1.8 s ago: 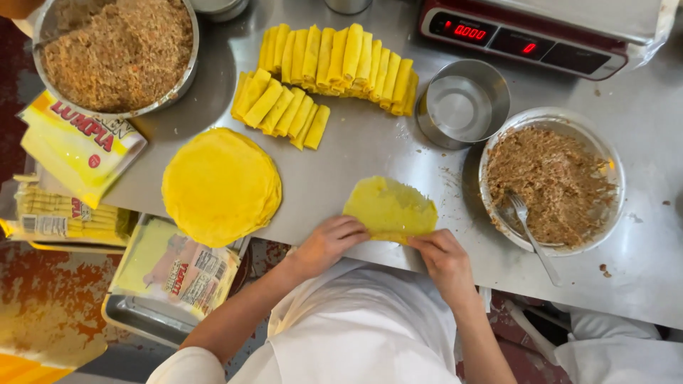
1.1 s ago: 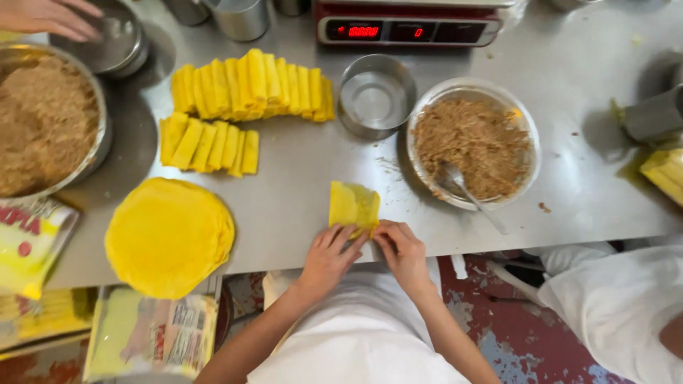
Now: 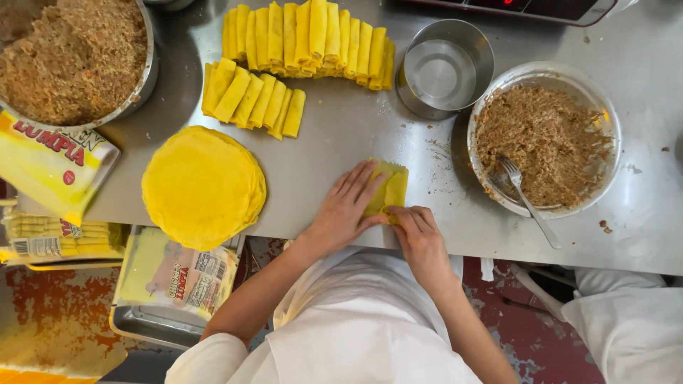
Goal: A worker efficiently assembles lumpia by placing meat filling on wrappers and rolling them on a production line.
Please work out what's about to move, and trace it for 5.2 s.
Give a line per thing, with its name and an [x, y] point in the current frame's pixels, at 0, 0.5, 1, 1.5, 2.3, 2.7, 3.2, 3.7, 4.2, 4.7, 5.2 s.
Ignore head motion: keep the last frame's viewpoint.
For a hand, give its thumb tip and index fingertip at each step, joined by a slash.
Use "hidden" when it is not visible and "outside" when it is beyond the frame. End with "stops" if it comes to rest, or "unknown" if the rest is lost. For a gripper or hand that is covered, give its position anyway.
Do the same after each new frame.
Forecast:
yellow lumpia wrapper with filling: [388, 191] [386, 186] [389, 185] [390, 176] [383, 192] [319, 139] [284, 112] stops
round yellow wrapper: [203, 187] [203, 187] [203, 187] [203, 187] [203, 187] [203, 187] [203, 187] [203, 187] [206, 184] [214, 179] [116, 213]
left hand: [390, 219]/[386, 173] [374, 200]/[384, 192] [382, 181]/[384, 171] [380, 181]/[386, 173] [372, 198]/[372, 184] [319, 153]/[318, 139] [242, 150]/[226, 127] [249, 205]/[241, 190] [211, 189]/[220, 193] [156, 181]/[169, 183] [167, 233]/[140, 203]
right hand: [393, 225]/[388, 207] [399, 203]/[396, 201] [401, 188]/[399, 185] [404, 179]/[397, 171] [389, 204]/[400, 181] [382, 186]/[382, 168] [381, 189]/[377, 176] [380, 191]/[375, 177] [266, 216]/[251, 215] [197, 217]/[181, 181] [225, 207]/[215, 181]

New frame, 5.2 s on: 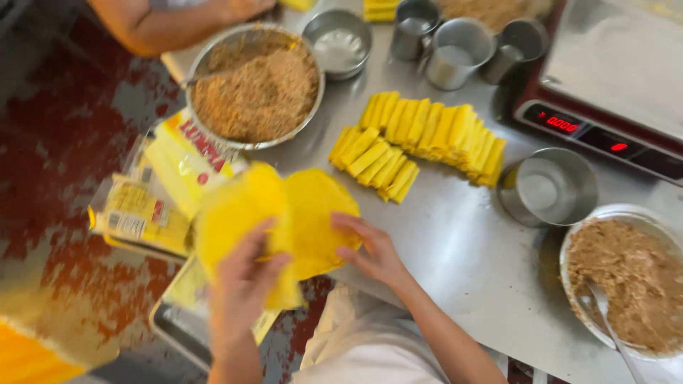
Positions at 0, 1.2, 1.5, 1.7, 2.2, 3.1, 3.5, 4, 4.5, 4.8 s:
yellow lumpia wrapper with filling: [243, 229] [432, 283] [488, 285] [533, 292] [442, 251] [459, 289] [455, 293] stops
round yellow wrapper: [245, 224] [416, 278] [376, 261] [322, 233] stops
left hand: [288, 257]/[276, 224] [422, 278]/[424, 268] [326, 235]/[330, 238] [278, 212]/[280, 210] [460, 326]/[476, 276] [439, 308]/[439, 262] [437, 314]/[436, 261] [435, 318]/[441, 267] stops
right hand: [337, 249]/[333, 223] [432, 265]/[425, 253] [528, 271]/[521, 271] [545, 284]/[543, 282] [470, 279]/[489, 256] [478, 254]/[488, 224] [439, 271]/[450, 240] [630, 383]/[619, 353] [652, 360]/[627, 335] [664, 377]/[640, 352]

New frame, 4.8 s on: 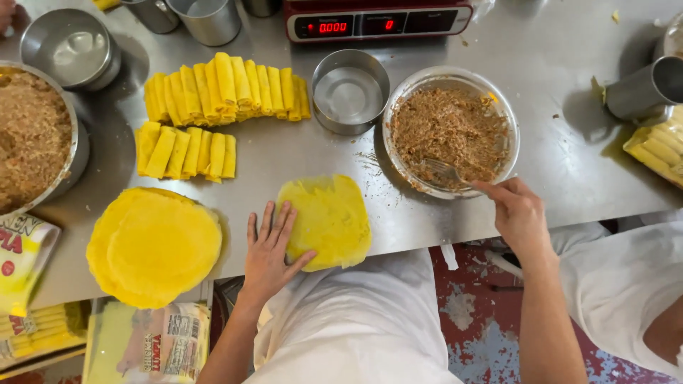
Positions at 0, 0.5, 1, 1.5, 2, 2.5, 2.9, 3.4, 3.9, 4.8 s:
yellow lumpia wrapper with filling: [324, 222] [324, 222] [324, 222] [324, 222] [324, 222] [323, 222] [323, 209] [319, 206] [319, 202] [334, 223]
metal fork: [461, 178] [388, 210] [356, 245] [452, 190] [423, 191] [436, 188] [451, 187] stops
left hand: [316, 253]/[296, 209] [290, 242]/[281, 213] [293, 248]/[286, 218] [303, 250]/[287, 218] [317, 269]/[291, 219] [323, 269]/[326, 256] [319, 226]/[324, 217] [314, 241]/[315, 238] [313, 236]/[313, 220] [319, 256]/[325, 247]
right hand: [499, 195]/[475, 186] [415, 225]/[406, 215] [382, 247]/[374, 246] [466, 204]/[459, 195] [430, 205]/[425, 195] [454, 210]/[442, 199] [408, 207]/[406, 204] [339, 230]/[335, 227] [338, 221]/[337, 218] [358, 247]/[352, 243]

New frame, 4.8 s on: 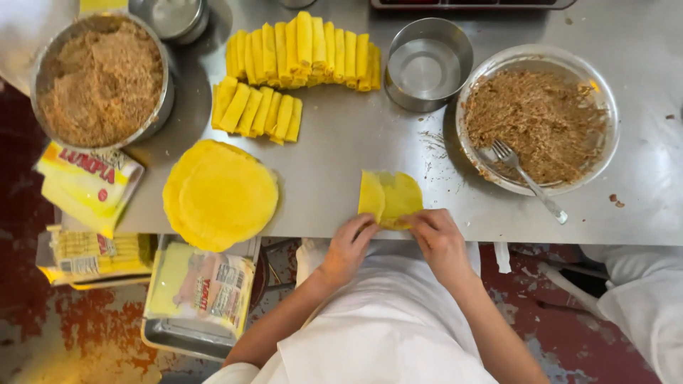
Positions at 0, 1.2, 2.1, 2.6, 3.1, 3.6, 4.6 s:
yellow lumpia wrapper with filling: [390, 199] [380, 190] [381, 177] [381, 210] [380, 191] [265, 111] [273, 116]
left hand: [369, 230]/[378, 222] [380, 222]/[374, 201] [375, 185]/[380, 171] [369, 214]/[370, 205] [383, 207]/[383, 181] [266, 112]/[258, 100] [270, 205]/[240, 179]
right hand: [411, 228]/[405, 223] [386, 213]/[385, 205] [395, 186]/[388, 174] [389, 217]/[387, 206] [391, 195]/[387, 190] [384, 188]/[380, 178] [382, 192]/[380, 179]

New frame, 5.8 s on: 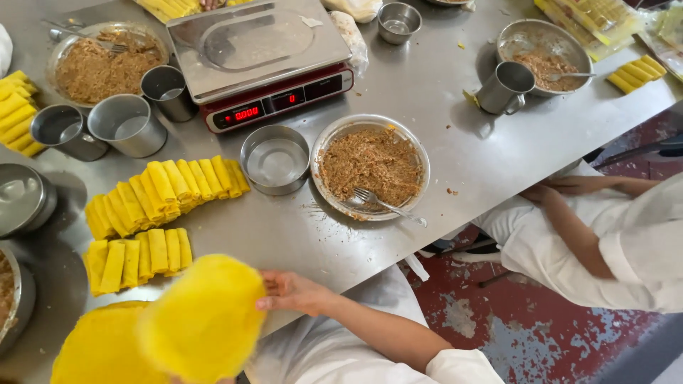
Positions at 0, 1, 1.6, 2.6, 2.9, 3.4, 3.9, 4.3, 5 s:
round yellow wrapper: [203, 318] [249, 289] [245, 291] [258, 280] [250, 284] [247, 292] [263, 289] [255, 293] [260, 305]
round yellow wrapper: [205, 318] [252, 289] [251, 290] [256, 282] [251, 285] [251, 292] [268, 291] [269, 294] [274, 290]
round yellow wrapper: [205, 318] [252, 289] [251, 290] [256, 282] [251, 285] [251, 292] [268, 291] [269, 294] [274, 290]
right hand: [258, 304]/[242, 278] [279, 282]/[273, 259] [281, 304]/[277, 280] [279, 287]/[276, 268] [273, 293]/[273, 283] [281, 288]/[274, 282] [291, 276]/[277, 265] [296, 278]/[279, 266] [279, 275]/[275, 262]

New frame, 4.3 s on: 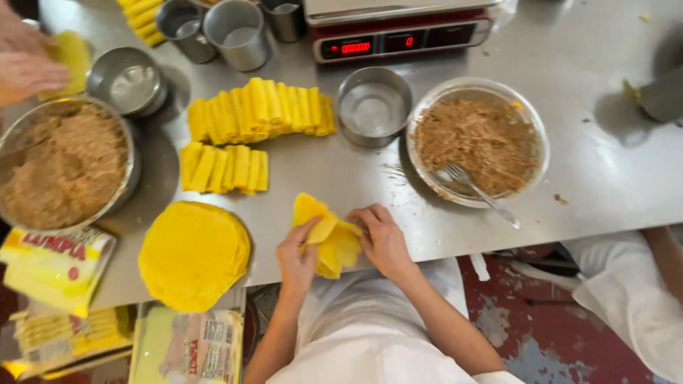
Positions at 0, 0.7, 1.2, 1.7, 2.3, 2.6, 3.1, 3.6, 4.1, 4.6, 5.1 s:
round yellow wrapper: [320, 233] [326, 247] [283, 257] [189, 254] [189, 254] [189, 254] [189, 254] [189, 254] [189, 254] [189, 254] hidden
round yellow wrapper: [331, 238] [340, 237] [362, 227] [327, 206] [331, 236] [317, 233] [319, 232] [321, 227] [321, 254] [322, 257] [173, 254]
round yellow wrapper: [331, 238] [341, 237] [367, 227] [334, 205] [336, 236] [320, 233] [328, 230] [332, 231] [330, 253] [333, 249] [370, 232]
left hand: [314, 243]/[319, 216] [315, 227]/[323, 234] [243, 232]/[249, 249] [259, 250]/[293, 230] [323, 236]/[326, 236] [325, 237]/[301, 210] [309, 233]/[310, 220] [319, 238]/[325, 232] [302, 239]/[308, 227] [297, 234]/[302, 229] [262, 253]/[215, 219]
right hand: [360, 232]/[347, 215] [349, 224]/[347, 210] [401, 193]/[396, 196] [377, 194]/[374, 181] [336, 221]/[333, 213] [328, 230]/[321, 226] [348, 216]/[342, 212] [346, 262]/[341, 233] [348, 244]/[337, 232] [349, 227]/[352, 228] [367, 225]/[360, 227]

